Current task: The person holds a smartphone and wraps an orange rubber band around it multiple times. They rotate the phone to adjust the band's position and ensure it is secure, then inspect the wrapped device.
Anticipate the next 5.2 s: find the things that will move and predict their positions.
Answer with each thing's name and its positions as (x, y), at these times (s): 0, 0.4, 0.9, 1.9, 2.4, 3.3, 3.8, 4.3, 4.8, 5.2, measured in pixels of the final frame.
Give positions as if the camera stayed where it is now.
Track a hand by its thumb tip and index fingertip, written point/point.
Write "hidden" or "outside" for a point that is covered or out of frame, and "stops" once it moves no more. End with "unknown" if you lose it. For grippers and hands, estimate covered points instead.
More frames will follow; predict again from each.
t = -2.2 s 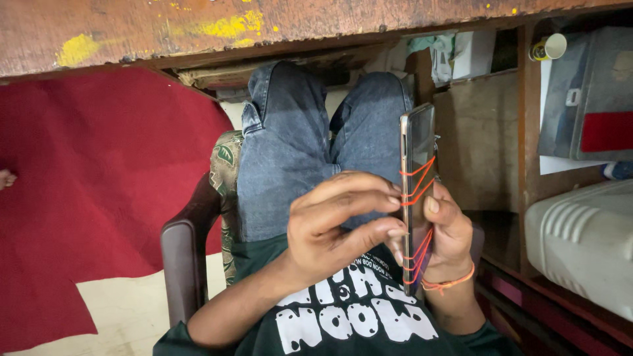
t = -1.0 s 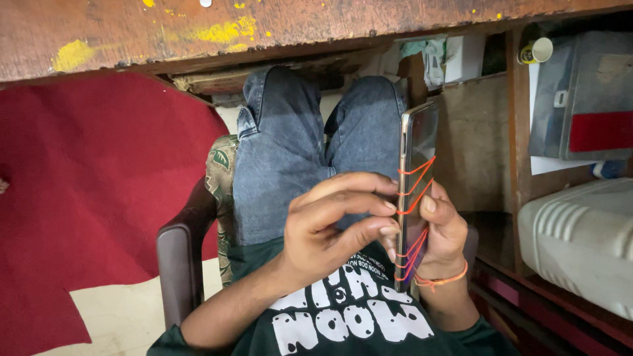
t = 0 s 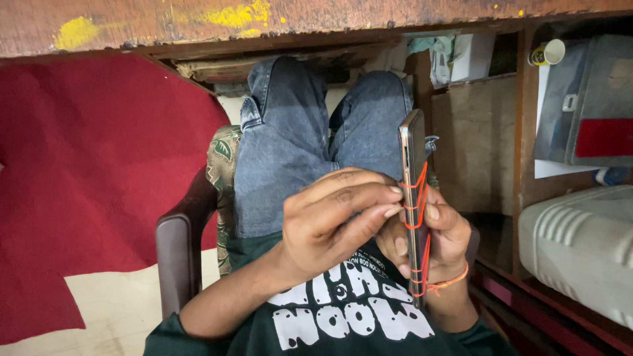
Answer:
blue smartphone with rubber bands: (415, 205) (397, 164) (393, 167) (398, 162) (385, 170) (378, 177) (376, 180) (378, 178) (391, 169) (396, 171)
left hand: (390, 208)/(389, 192) (353, 182)/(364, 154) (350, 175)/(358, 152) (360, 181)/(364, 155) (357, 128)/(363, 101) (353, 131)/(355, 103) (352, 125)/(355, 106) (356, 121)/(357, 99) (305, 141)/(302, 130) (317, 153)/(311, 143)
right hand: (437, 210)/(401, 210) (392, 178)/(392, 160) (454, 197)/(389, 165) (467, 162)/(376, 147) (441, 158)/(350, 151) (445, 164)/(344, 164) (436, 163)/(342, 159) (428, 165)/(344, 157) (448, 158)/(359, 148) (453, 160)/(364, 152)

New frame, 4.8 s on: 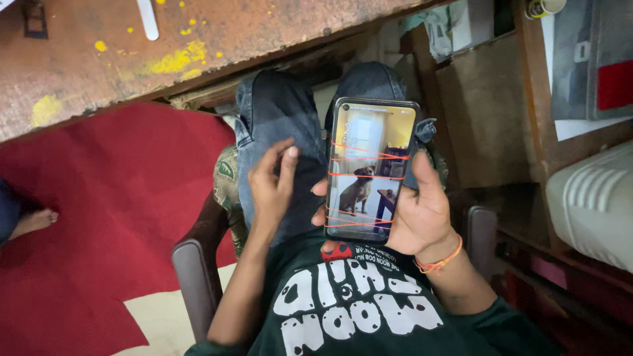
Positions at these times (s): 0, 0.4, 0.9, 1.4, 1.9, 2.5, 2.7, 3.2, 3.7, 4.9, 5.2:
blue smartphone with rubber bands: (369, 170) (373, 172) (384, 164) (398, 164) (393, 163) (414, 157) (416, 155) (413, 155) (411, 156) (381, 179) (398, 149)
left hand: (294, 150)/(291, 140) (311, 159)/(303, 151) (308, 176)/(298, 161) (426, 252)/(420, 196) (421, 254)/(411, 202) (307, 160)/(289, 141) (308, 160)/(290, 140) (307, 159)/(287, 139) (306, 158)/(288, 140) (314, 186)/(322, 141) (343, 222)/(321, 165)
right hand: (425, 149)/(335, 154) (430, 151)/(339, 156) (440, 159)/(352, 146) (454, 188)/(364, 159) (458, 186)/(365, 146) (484, 147)/(372, 143) (483, 145)/(376, 148) (489, 144)/(371, 148) (481, 145)/(374, 139) (446, 155)/(337, 164) (423, 187)/(370, 133)

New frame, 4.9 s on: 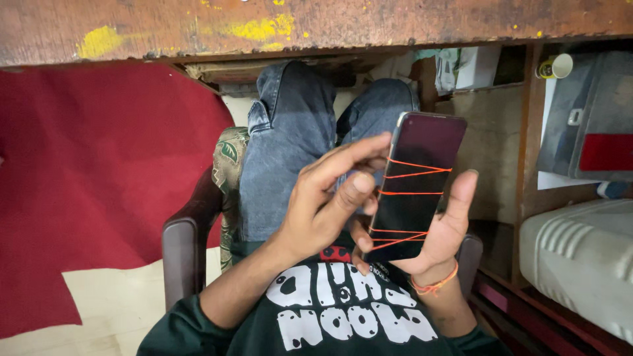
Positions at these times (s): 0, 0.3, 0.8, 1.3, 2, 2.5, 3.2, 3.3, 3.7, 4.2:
blue smartphone with rubber bands: (415, 187) (445, 162) (490, 165) (452, 145) (408, 161) (426, 181) (433, 201) (430, 202) (443, 179) (442, 180)
left hand: (367, 181)/(377, 139) (376, 222)/(364, 162) (395, 209)/(394, 180) (428, 216)/(420, 176) (344, 238)/(355, 220) (336, 229)/(321, 196) (366, 241)/(354, 231) (367, 243)/(356, 234) (391, 258)/(363, 226) (391, 260)/(359, 232)
right hand: (478, 177)/(379, 165) (469, 202)/(413, 142) (471, 191)/(464, 159) (461, 160)/(441, 139) (485, 169)/(425, 136) (473, 185)/(447, 156) (489, 191)/(451, 182) (487, 190)/(449, 182) (476, 163)/(449, 166) (472, 168)/(448, 170)

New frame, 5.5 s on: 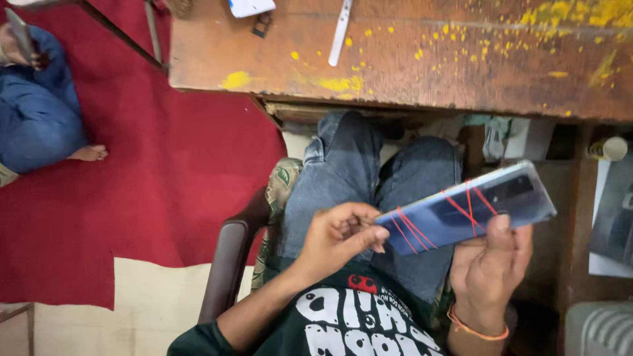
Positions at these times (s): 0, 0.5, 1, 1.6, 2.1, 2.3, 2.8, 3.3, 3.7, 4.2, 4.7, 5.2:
blue smartphone with rubber bands: (461, 211) (467, 206) (452, 214) (447, 226) (443, 223) (439, 235) (441, 246) (434, 243) (414, 236) (415, 247) (404, 239) (406, 245)
orange rubber band: hidden hidden hidden (476, 175) (424, 161) (406, 159) (406, 227) (406, 235) (391, 214) (365, 230) (366, 236) (368, 242)
right hand: (504, 222)/(501, 193) (492, 207)/(491, 192) (482, 216)/(477, 204) (467, 219)/(458, 201) (460, 224)/(455, 213) (463, 230)/(453, 217) (463, 228)/(422, 211) (457, 222)/(421, 216) (439, 215)/(415, 200) (436, 218)/(420, 227) (416, 218)/(401, 207) (423, 223)/(405, 215)

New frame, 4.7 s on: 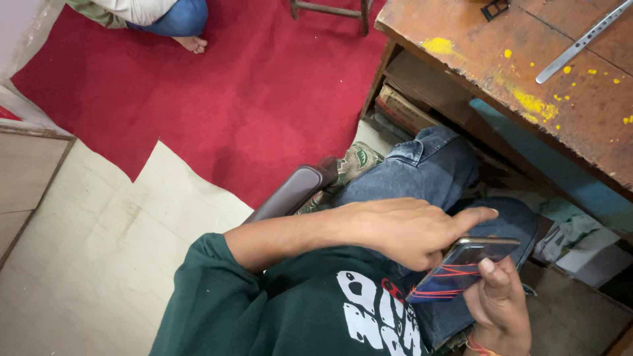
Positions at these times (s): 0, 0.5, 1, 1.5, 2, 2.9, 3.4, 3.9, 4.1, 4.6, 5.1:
blue smartphone with rubber bands: (460, 270) (468, 277) (554, 339) (560, 333) (545, 325) (540, 264) (561, 257) (569, 252) (585, 269) (591, 318) (516, 275)
orange rubber band: (447, 246) (446, 252) (521, 296) (504, 277) (501, 268) (525, 263) (506, 265) (472, 267) (465, 276) (531, 298) (491, 278)
left hand: (432, 258)/(489, 207) (437, 239)/(451, 237) (498, 247)/(505, 266) (483, 239)/(509, 261) (479, 234)/(502, 252) (497, 296)/(496, 288) (442, 284)/(448, 282) (411, 259)/(431, 252) (406, 250)/(448, 251) (453, 246)/(487, 261) (463, 246)/(467, 265)
right hand: (488, 259)/(474, 241) (501, 267)/(482, 250) (555, 315)/(547, 318) (575, 310)/(562, 314) (565, 298)/(545, 305) (583, 266)/(572, 242) (615, 263)/(587, 235) (620, 261)/(605, 243) outside/(623, 266) (626, 351)/(611, 315) (520, 286)/(526, 278)

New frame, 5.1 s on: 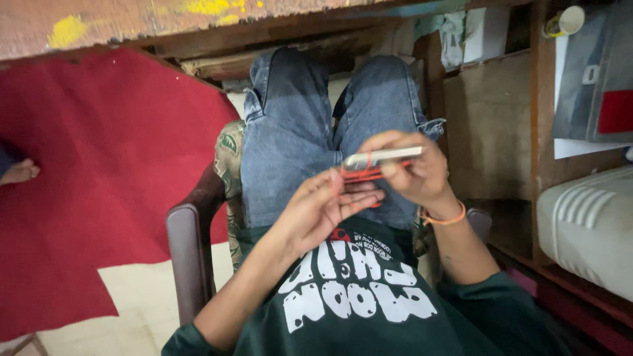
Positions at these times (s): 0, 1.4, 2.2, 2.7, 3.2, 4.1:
blue smartphone with rubber bands: (378, 165) (330, 183) (329, 184) (322, 186) (318, 190) (317, 190)
orange rubber band: (370, 181) (315, 183) (309, 187) (302, 190) (298, 196) (286, 197)
left hand: (333, 175)/(354, 182) (303, 194)/(310, 180) (299, 200)/(303, 190) (294, 206)/(296, 195) (289, 210)/(288, 200) (285, 207)/(263, 203)
right hand: (386, 171)/(387, 160) (339, 202)/(335, 186) (330, 200)/(332, 190) (321, 199)/(324, 197) (309, 205)/(317, 203) (310, 209)/(314, 201)

